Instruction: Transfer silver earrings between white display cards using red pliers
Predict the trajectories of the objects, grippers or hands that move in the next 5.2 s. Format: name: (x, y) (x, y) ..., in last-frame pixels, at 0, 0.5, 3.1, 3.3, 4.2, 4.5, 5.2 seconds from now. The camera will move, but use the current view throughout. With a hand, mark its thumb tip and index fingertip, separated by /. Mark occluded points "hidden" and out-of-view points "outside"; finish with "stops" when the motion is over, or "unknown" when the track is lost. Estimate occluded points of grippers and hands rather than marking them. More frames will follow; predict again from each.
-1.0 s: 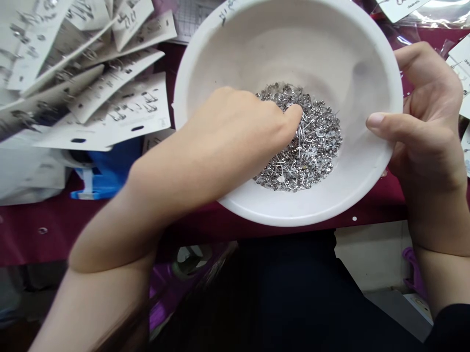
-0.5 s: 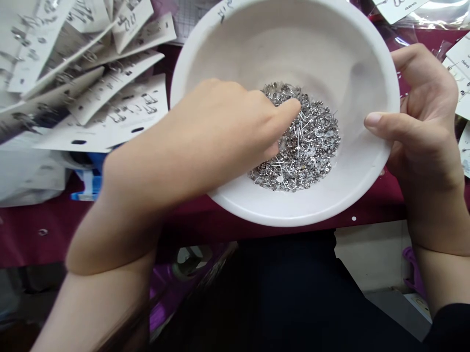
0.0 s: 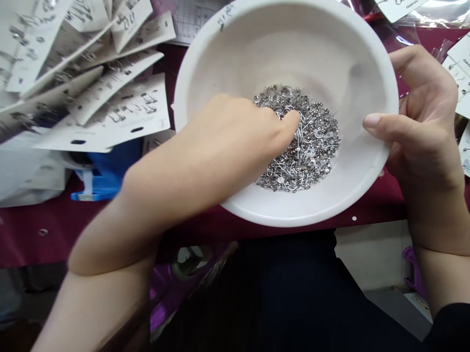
white plastic bowl of silver earrings: (286, 111) (290, 111) (295, 112) (294, 121) (360, 28) outside outside
small silver hoop earring: hidden hidden (270, 48) (285, 73) (240, 66) (231, 65) hidden
left hand: (255, 135)/(263, 147) (277, 134)/(269, 143) (269, 25)/(282, 59) (293, 54)/(296, 73) outside (252, 55)/(254, 50) (252, 48)/(264, 35)
right hand: (354, 126)/(374, 75) (356, 126)/(374, 78) (364, 111)/(371, 80) (361, 114)/(372, 82) (442, 63)/(455, 14) outside outside

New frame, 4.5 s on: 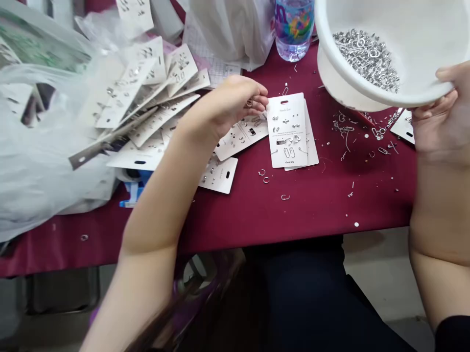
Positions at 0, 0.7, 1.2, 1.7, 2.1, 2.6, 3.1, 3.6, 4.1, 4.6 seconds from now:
white plastic bowl of silver earrings: (395, 44) outside outside outside stops
red-handled pliers: (339, 81) (339, 81) (339, 81) (339, 81) (339, 81) (339, 81) (339, 81) (339, 81) (381, 89) hidden
white earring display card: (287, 130) (287, 130) (287, 130) (289, 140) (302, 113) (353, 66) (348, 73) (341, 78) (344, 65) (378, 68)
left hand: (265, 96)/(267, 93) (266, 93)/(274, 84) (268, 105)/(281, 96) (278, 114)/(283, 106) (282, 67)/(279, 68) (241, 93)/(253, 96) (250, 99)/(256, 98) (267, 106)/(268, 106) (303, 126)/(301, 128) (306, 139)/(296, 142)
right hand: (438, 83)/(458, 65) outside outside outside (306, 120)/(300, 113) (355, 73)/(350, 72) (352, 85)/(347, 77) (344, 119)/(360, 75) (366, 93)/(358, 68) (453, 8)/(437, 35)

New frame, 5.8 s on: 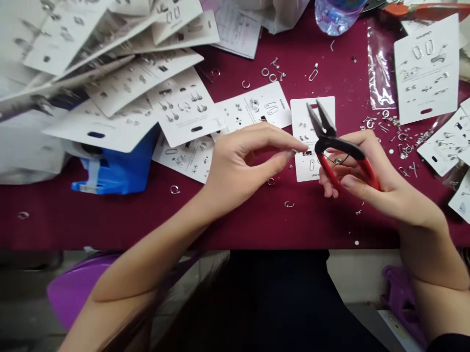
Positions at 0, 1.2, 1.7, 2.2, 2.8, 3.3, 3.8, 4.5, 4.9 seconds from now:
red-handled pliers: (334, 151) (330, 177) (329, 180) (331, 174) (329, 182) (330, 181) (329, 191) stops
small silver hoop earring: (302, 151) (296, 169) (300, 173) (304, 165) (297, 173) (300, 172) (298, 183) stops
left hand: (294, 150)/(304, 151) (306, 160)/(299, 166) (309, 162)/(299, 170) (307, 183)/(315, 161) (300, 183)/(313, 172) (309, 176)/(298, 195) (300, 178)/(279, 198) (297, 174)/(272, 199) (296, 177)/(270, 203)
right hand: (335, 183)/(336, 161) (345, 190)/(326, 196) (345, 193)/(325, 196) (342, 191)/(333, 195) (337, 193)/(320, 201) (337, 198)/(315, 201) (339, 202)/(315, 209) (336, 205)/(314, 205) (341, 203)/(327, 208)

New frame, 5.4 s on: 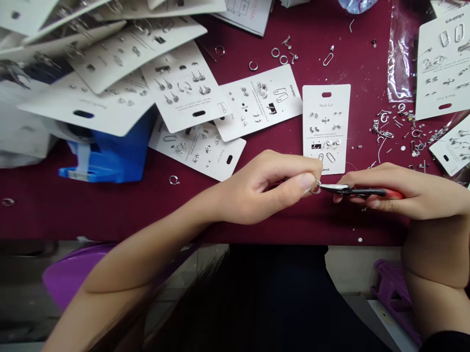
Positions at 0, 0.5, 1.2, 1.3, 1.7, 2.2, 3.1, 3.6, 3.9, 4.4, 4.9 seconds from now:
red-handled pliers: (355, 193) (353, 195) (354, 189) (350, 182) (339, 177) (335, 182) (330, 183) (329, 192) (330, 185) (339, 171) (332, 165)
small silver hoop earring: (315, 187) (315, 189) (318, 185) (315, 170) (302, 156) (296, 161) (294, 163) (291, 172) (295, 165) (301, 140) (306, 132)
left hand: (324, 179)/(288, 203) (319, 180)/(281, 199) (327, 176)/(301, 202) (331, 173)/(319, 180) (318, 165)/(319, 154) (315, 169)/(311, 164) (307, 147)/(277, 178) (308, 153)/(272, 183) (306, 144)/(291, 183) (306, 133)/(306, 139) (307, 134)/(312, 131)
right hand: (355, 204)/(337, 205) (359, 203)/(331, 214) (360, 199)/(341, 220) (355, 194)/(337, 207) (346, 181)/(332, 181) (344, 184)/(330, 189) (330, 199)/(329, 190) (339, 206)/(330, 213) (345, 198)/(335, 212) (361, 189)/(339, 195) (349, 178)/(329, 198)

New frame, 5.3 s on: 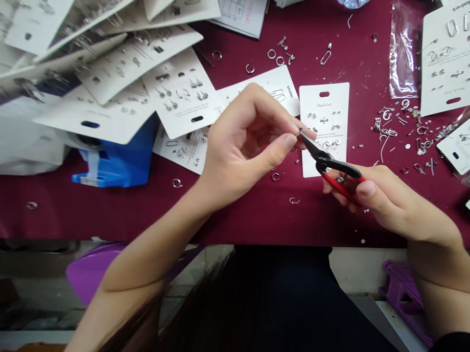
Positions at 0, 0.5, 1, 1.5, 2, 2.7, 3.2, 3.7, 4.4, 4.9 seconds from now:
red-handled pliers: (330, 167) (330, 167) (330, 169) (329, 169) (326, 173) (323, 176) (327, 169) (323, 173) stops
small silver hoop earring: (300, 133) (299, 132) (299, 135) (300, 136) (293, 143) (293, 147) (295, 137) (290, 144) stops
left hand: (296, 138)/(304, 132) (299, 140)/(305, 125) (305, 145)/(312, 131) (307, 145)/(311, 133) (303, 151)/(313, 152) (298, 151)/(286, 169) (293, 150)/(283, 152) (278, 148)/(272, 170) (285, 146)/(271, 169) (284, 147)/(273, 164)
right hand: (349, 182)/(335, 200) (350, 183)/(332, 200) (351, 182)/(334, 203) (352, 182)/(337, 203) (349, 185)/(329, 209) (341, 184)/(329, 210) (354, 172)/(330, 213) (340, 178)/(330, 217) (349, 166)/(321, 222) (347, 165)/(324, 222)

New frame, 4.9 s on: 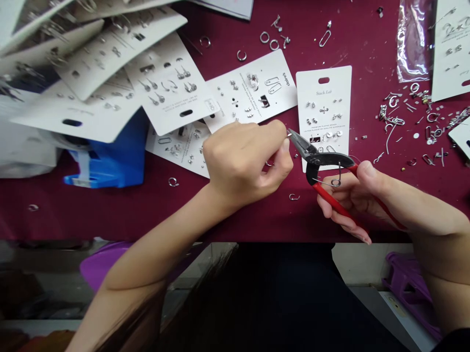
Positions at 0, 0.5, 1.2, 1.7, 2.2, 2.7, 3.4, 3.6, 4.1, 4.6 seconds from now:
red-handled pliers: (323, 164) (323, 164) (323, 167) (328, 159) (332, 161) (331, 159) (327, 159) (327, 159) (327, 159) (332, 153)
small silver hoop earring: (288, 135) (287, 134) (289, 139) (292, 128) (295, 128) (286, 119) (292, 123) (293, 124) (295, 125) (302, 117)
left hand: (280, 140)/(270, 159) (274, 139)/(271, 157) (277, 144)/(267, 172) (295, 132)/(284, 146) (300, 131)/(305, 136) (296, 91)/(290, 126) (313, 113)/(301, 125) (310, 110)/(301, 130) (308, 119)/(300, 129) (299, 127)/(299, 128)
right hand: (350, 158)/(325, 219) (352, 159)/(326, 222) (339, 172)/(332, 209) (357, 157)/(336, 219) (357, 149)/(355, 230) (368, 151)/(323, 220) (347, 165)/(320, 200) (348, 162)/(319, 199) (350, 163)/(321, 201) (355, 157)/(332, 205)

